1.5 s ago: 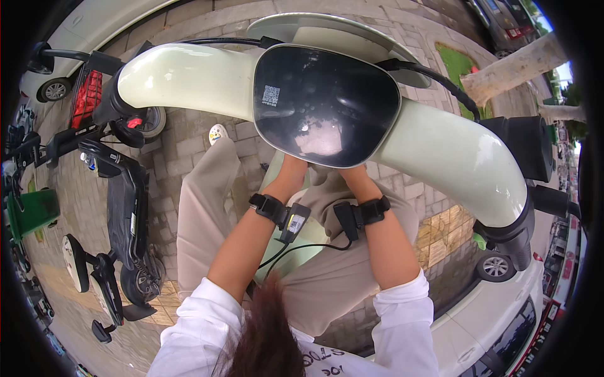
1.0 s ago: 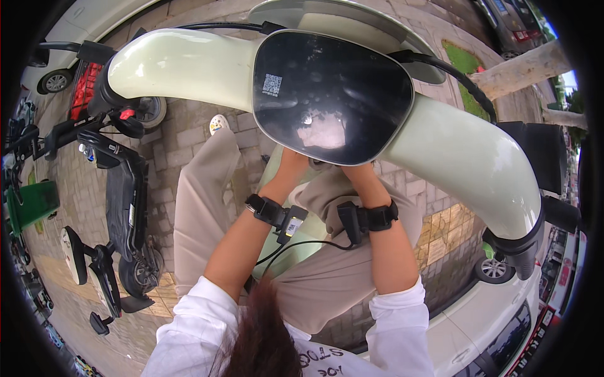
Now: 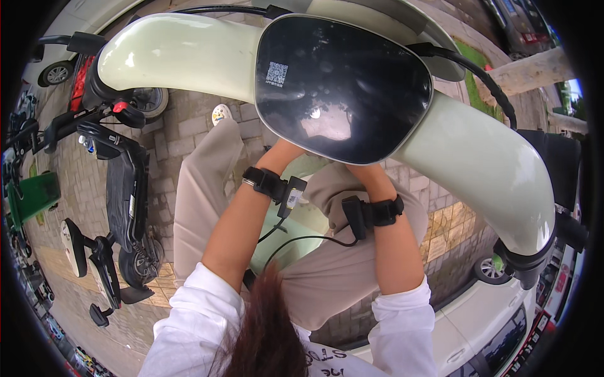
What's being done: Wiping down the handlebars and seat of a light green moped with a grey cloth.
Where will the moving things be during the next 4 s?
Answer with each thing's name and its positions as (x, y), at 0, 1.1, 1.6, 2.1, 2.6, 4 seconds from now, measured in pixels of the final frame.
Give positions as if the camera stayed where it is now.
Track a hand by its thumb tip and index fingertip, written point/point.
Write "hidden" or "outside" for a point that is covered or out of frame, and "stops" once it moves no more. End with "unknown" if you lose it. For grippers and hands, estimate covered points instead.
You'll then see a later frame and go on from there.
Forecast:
grey cloth: hidden hidden hidden (318, 130) (308, 121) (325, 144)
left hand: (324, 136)/(325, 126) (321, 130)/(321, 114) (324, 127)/(324, 113) (330, 118)/(331, 126) (329, 126)/(341, 121) (321, 116)/(327, 105)
right hand: (336, 139)/(340, 121) (339, 134)/(340, 119) (340, 139)/(344, 121) (351, 135)/(348, 127) (354, 138)/(352, 138) (347, 136)/(346, 125)

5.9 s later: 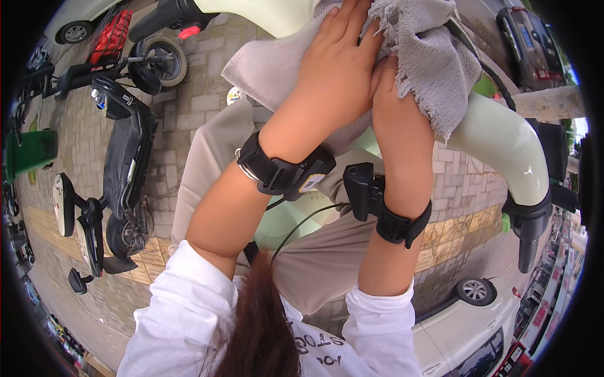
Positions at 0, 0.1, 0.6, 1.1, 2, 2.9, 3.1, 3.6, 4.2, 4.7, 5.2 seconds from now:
grey cloth: (387, 57) (386, 62) (372, 74) (380, 63) (316, 152) (338, 114) (347, 126) (333, 109) (360, 135) (352, 127) (357, 127)
left hand: (388, 60)/(381, 18) (381, 68)/(377, 23) (344, 101)/(345, 59) (359, 93)/(366, 50) (312, 136)/(312, 111) (323, 117)/(325, 108) (341, 133)/(346, 121) (329, 115)/(330, 102) (344, 119)/(343, 100) (367, 121)/(362, 106) (364, 119)/(360, 111)

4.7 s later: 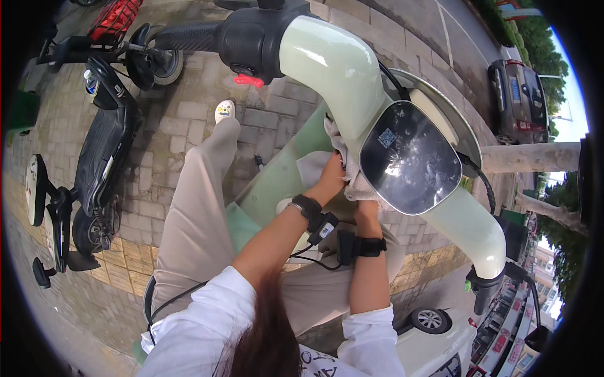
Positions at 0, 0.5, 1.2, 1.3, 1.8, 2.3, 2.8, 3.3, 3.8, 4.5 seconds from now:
grey cloth: (342, 172) (345, 172) (346, 190) (347, 192) (349, 191) (348, 189) (332, 193) (413, 132) (397, 122) (394, 150)
left hand: (358, 170)/(356, 154) (353, 165)/(350, 156) (351, 171)/(355, 156) (352, 173)/(357, 158) (356, 177)/(362, 160) (349, 170)/(354, 158) (289, 170)/(303, 147) (388, 154)/(402, 131) (374, 138)/(389, 119) (381, 159)/(393, 135)
right hand: (366, 178)/(370, 171) (359, 178)/(368, 167) (348, 183)/(356, 170) (351, 182)/(359, 167) (349, 183)/(355, 168) (350, 187)/(356, 176) (356, 179)/(369, 162) (417, 139)/(438, 121) (424, 135)/(427, 109) (391, 143)/(422, 118)

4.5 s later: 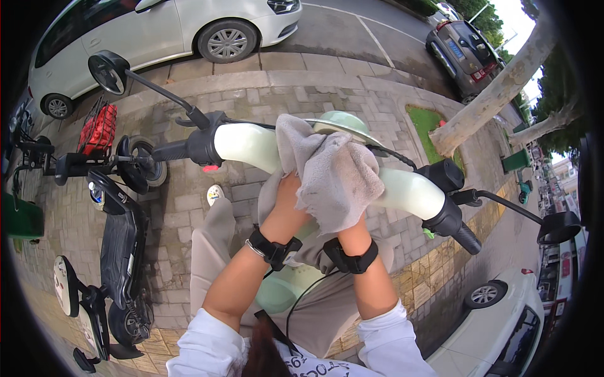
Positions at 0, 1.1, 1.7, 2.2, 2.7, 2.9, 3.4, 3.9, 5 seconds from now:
grey cloth: (326, 170) (293, 129) (342, 209) (373, 190) (435, 220) (426, 209) (424, 211) (385, 221) (300, 244)
left hand: (324, 180)/(323, 160) (262, 139)/(253, 118) (319, 215)/(329, 190) (370, 216)/(385, 191) (430, 244)/(442, 229) (414, 232)/(424, 216) (416, 234)/(424, 220) (339, 222)/(344, 205) (261, 235)/(278, 214)
right hand: (317, 167)/(328, 139) (259, 149)/(276, 122) (356, 221)/(346, 194) (381, 218)/(408, 194) (434, 243)/(455, 225) (433, 230)/(441, 207) (405, 245)/(408, 221) (350, 240)/(355, 218) (335, 234)/(347, 218)

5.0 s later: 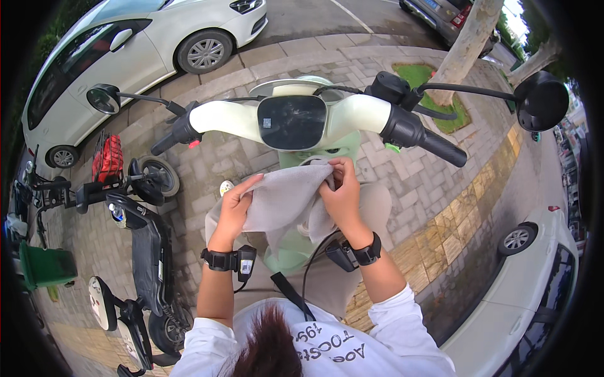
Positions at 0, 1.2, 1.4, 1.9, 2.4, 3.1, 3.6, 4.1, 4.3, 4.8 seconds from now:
grey cloth: (288, 198) (285, 118) (290, 124) (290, 119) (288, 105) (288, 102) (288, 109) (293, 128) (291, 115) (287, 134)
left hand: (253, 197)/(263, 176) (280, 144)/(272, 118) (282, 151)/(277, 126) (279, 140)/(276, 120) (281, 113)/(280, 102) (282, 105)/(280, 100) (285, 96)/(281, 100) (286, 148)/(282, 124) (287, 136)/(283, 110) (279, 154)/(272, 129)
right hand: (319, 182)/(325, 165) (283, 143)/(289, 116) (287, 153)/(293, 125) (285, 144)/(294, 118) (286, 119)/(296, 98) (285, 112)/(296, 97) (286, 106)/(292, 98) (289, 150)/(296, 129) (292, 140)/(298, 118) (286, 158)/(288, 135)

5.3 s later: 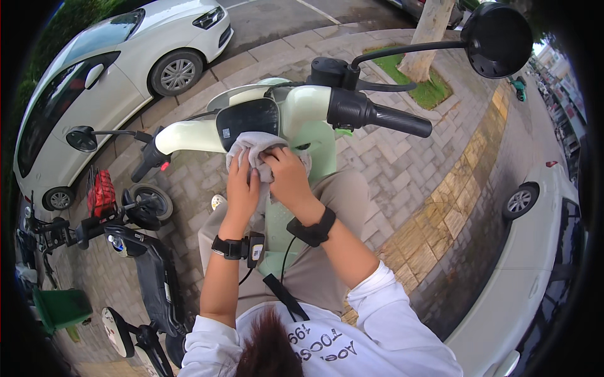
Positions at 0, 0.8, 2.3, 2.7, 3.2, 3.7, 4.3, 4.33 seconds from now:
grey cloth: (261, 155) (248, 139) (245, 129) (248, 132) (254, 145) (253, 153) (242, 159) (243, 157)
left hand: (254, 171)/(248, 149) (236, 149)/(237, 121) (250, 132)/(250, 113) (249, 136)/(252, 116) (266, 150)/(269, 130) (264, 160)/(266, 140) (265, 166)/(258, 140) (266, 167)/(258, 140)
right hand: (271, 172)/(264, 155) (256, 169)/(249, 147) (259, 164)/(258, 143) (266, 166)/(260, 148) (277, 163)/(275, 159) (278, 166)/(275, 163) (265, 183)/(266, 162) (266, 182)/(267, 162)

